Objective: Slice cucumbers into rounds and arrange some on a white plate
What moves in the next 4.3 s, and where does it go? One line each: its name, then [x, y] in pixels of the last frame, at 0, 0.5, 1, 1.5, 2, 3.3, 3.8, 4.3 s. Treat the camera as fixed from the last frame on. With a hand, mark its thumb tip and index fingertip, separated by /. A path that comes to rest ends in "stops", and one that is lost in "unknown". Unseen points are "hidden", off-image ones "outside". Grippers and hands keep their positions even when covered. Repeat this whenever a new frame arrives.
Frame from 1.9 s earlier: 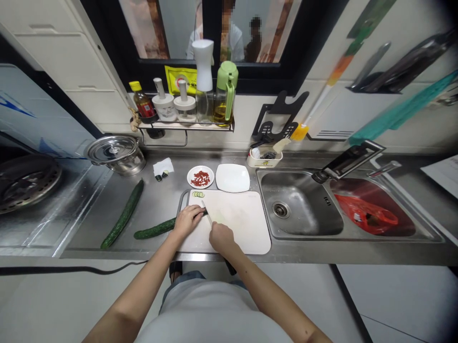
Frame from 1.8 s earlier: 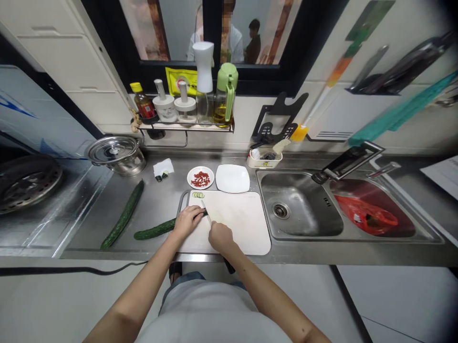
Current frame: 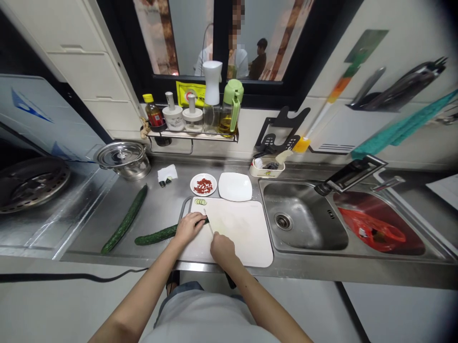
kitchen knife with black handle: [212, 232] [215, 239] [214, 234] [214, 234] [220, 235] [234, 237] [241, 238] [241, 236]
round cucumber slice: hidden hidden hidden hidden [214, 219] [214, 219] [203, 203] [206, 201]
left hand: [203, 221]/[207, 218] [204, 221]/[207, 219] [204, 221]/[207, 218] [203, 221]/[207, 218] [203, 221]/[207, 218] [216, 218]/[216, 216] [204, 202]/[202, 201] [207, 201]/[206, 199]
right hand: [217, 240]/[215, 239] [221, 247]/[217, 247] [219, 243]/[216, 242] [220, 242]/[217, 241] [226, 243]/[225, 243] [239, 245]/[237, 230] [247, 247]/[247, 234] [246, 246]/[247, 234]

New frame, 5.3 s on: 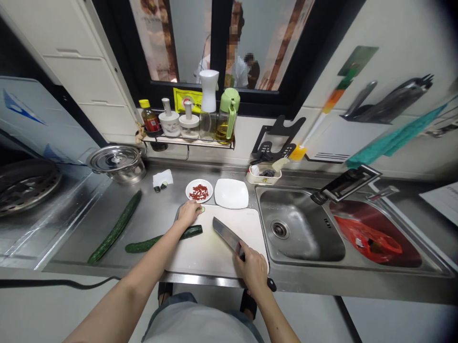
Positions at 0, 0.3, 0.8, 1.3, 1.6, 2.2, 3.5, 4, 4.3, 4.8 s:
kitchen knife with black handle: [235, 244] [234, 244] [230, 241] [227, 239] [220, 240] [207, 238] [208, 247] [206, 242] [208, 248] [205, 239]
left hand: [202, 210]/[201, 210] [201, 209]/[200, 208] [183, 215]/[183, 213] [194, 229]/[194, 227] [197, 231]/[199, 228] stops
right hand: [241, 254]/[240, 242] [240, 253]/[239, 244] [236, 249]/[235, 247] [231, 247]/[231, 249] [223, 245]/[223, 245] [211, 244]/[210, 246] [214, 257]/[212, 256] [212, 251]/[209, 251] [213, 257]/[211, 256] [210, 248]/[207, 247]

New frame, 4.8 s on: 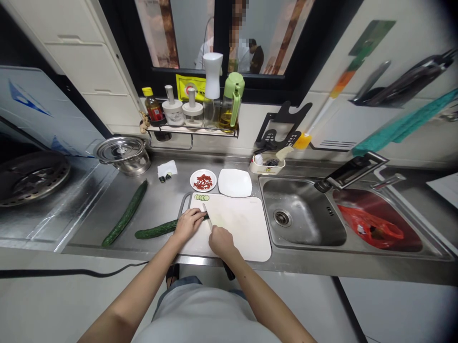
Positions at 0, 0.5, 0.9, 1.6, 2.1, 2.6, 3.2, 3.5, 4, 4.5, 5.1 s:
kitchen knife with black handle: [210, 225] [213, 233] [210, 224] [212, 232] [209, 223] [212, 232] [210, 226] [213, 235] [221, 233] [229, 232] [234, 237]
left hand: [202, 217]/[206, 213] [203, 217]/[206, 213] [202, 217]/[206, 213] [202, 217]/[206, 214] [202, 217]/[206, 213] [203, 217]/[206, 214] [202, 217]/[206, 214] [202, 217]/[206, 214] [203, 216]/[205, 213] [205, 212]/[206, 205] [214, 217]/[214, 218]
right hand: [216, 233]/[213, 233] [219, 241]/[216, 240] [216, 234]/[213, 234] [217, 240]/[215, 240] [214, 233]/[212, 233] [217, 241]/[215, 241] [216, 236]/[213, 235] [219, 244]/[217, 244] [228, 244]/[225, 242] [238, 243]/[237, 227] [241, 248]/[241, 232]

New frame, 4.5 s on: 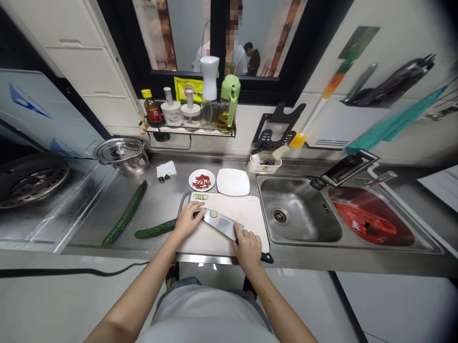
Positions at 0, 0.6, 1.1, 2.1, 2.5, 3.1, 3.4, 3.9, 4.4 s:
kitchen knife with black handle: [228, 230] [233, 235] [237, 234] [236, 232] [232, 229] [224, 225] [221, 226] [219, 225] [213, 223]
round cucumber slice: [213, 213] [215, 218] [207, 199] stops
left hand: [204, 211]/[205, 204] [213, 215]/[214, 216] [206, 198]/[205, 199] [200, 192]/[201, 191] [192, 204]/[192, 204] [199, 213]/[200, 213] [203, 215]/[205, 212] stops
right hand: [237, 240]/[236, 225] [240, 245]/[240, 230] [244, 245]/[244, 232] [244, 241]/[243, 231] [238, 236]/[236, 233] [227, 230]/[226, 235] [225, 231]/[224, 236] [223, 231]/[222, 235] [217, 228]/[216, 230]

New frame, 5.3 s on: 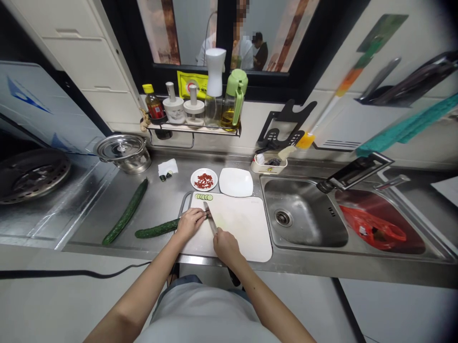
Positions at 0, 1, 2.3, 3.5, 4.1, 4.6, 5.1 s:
kitchen knife with black handle: [213, 226] [212, 227] [213, 231] [212, 230] [210, 225] [214, 235] [209, 223]
right hand: [218, 234]/[217, 235] [219, 236]/[217, 237] [220, 239]/[217, 239] [218, 237]/[215, 237] [216, 234]/[213, 233] [220, 245]/[218, 245] [215, 232]/[213, 232]

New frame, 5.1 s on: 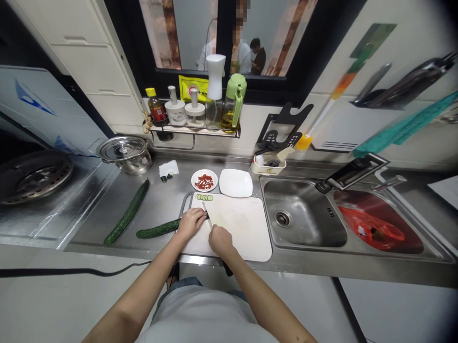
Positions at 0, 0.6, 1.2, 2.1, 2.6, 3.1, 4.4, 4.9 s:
kitchen knife with black handle: [210, 223] [213, 230] [223, 231] [231, 237] [236, 237] [237, 237] [232, 234] [223, 224]
round cucumber slice: hidden hidden hidden [216, 220] [217, 212] [214, 199] stops
left hand: [206, 216]/[207, 216] [206, 216]/[208, 215] [205, 217]/[206, 212] [216, 221]/[217, 217] [214, 211]/[215, 210] [210, 197]/[212, 196] [197, 207]/[198, 206] [202, 216]/[203, 213]
right hand: [216, 232]/[213, 232] [219, 238]/[216, 238] [230, 241]/[228, 242] [237, 246]/[237, 232] [243, 249]/[243, 234] [243, 248]/[243, 235] [238, 242]/[236, 235] [229, 231]/[227, 233]

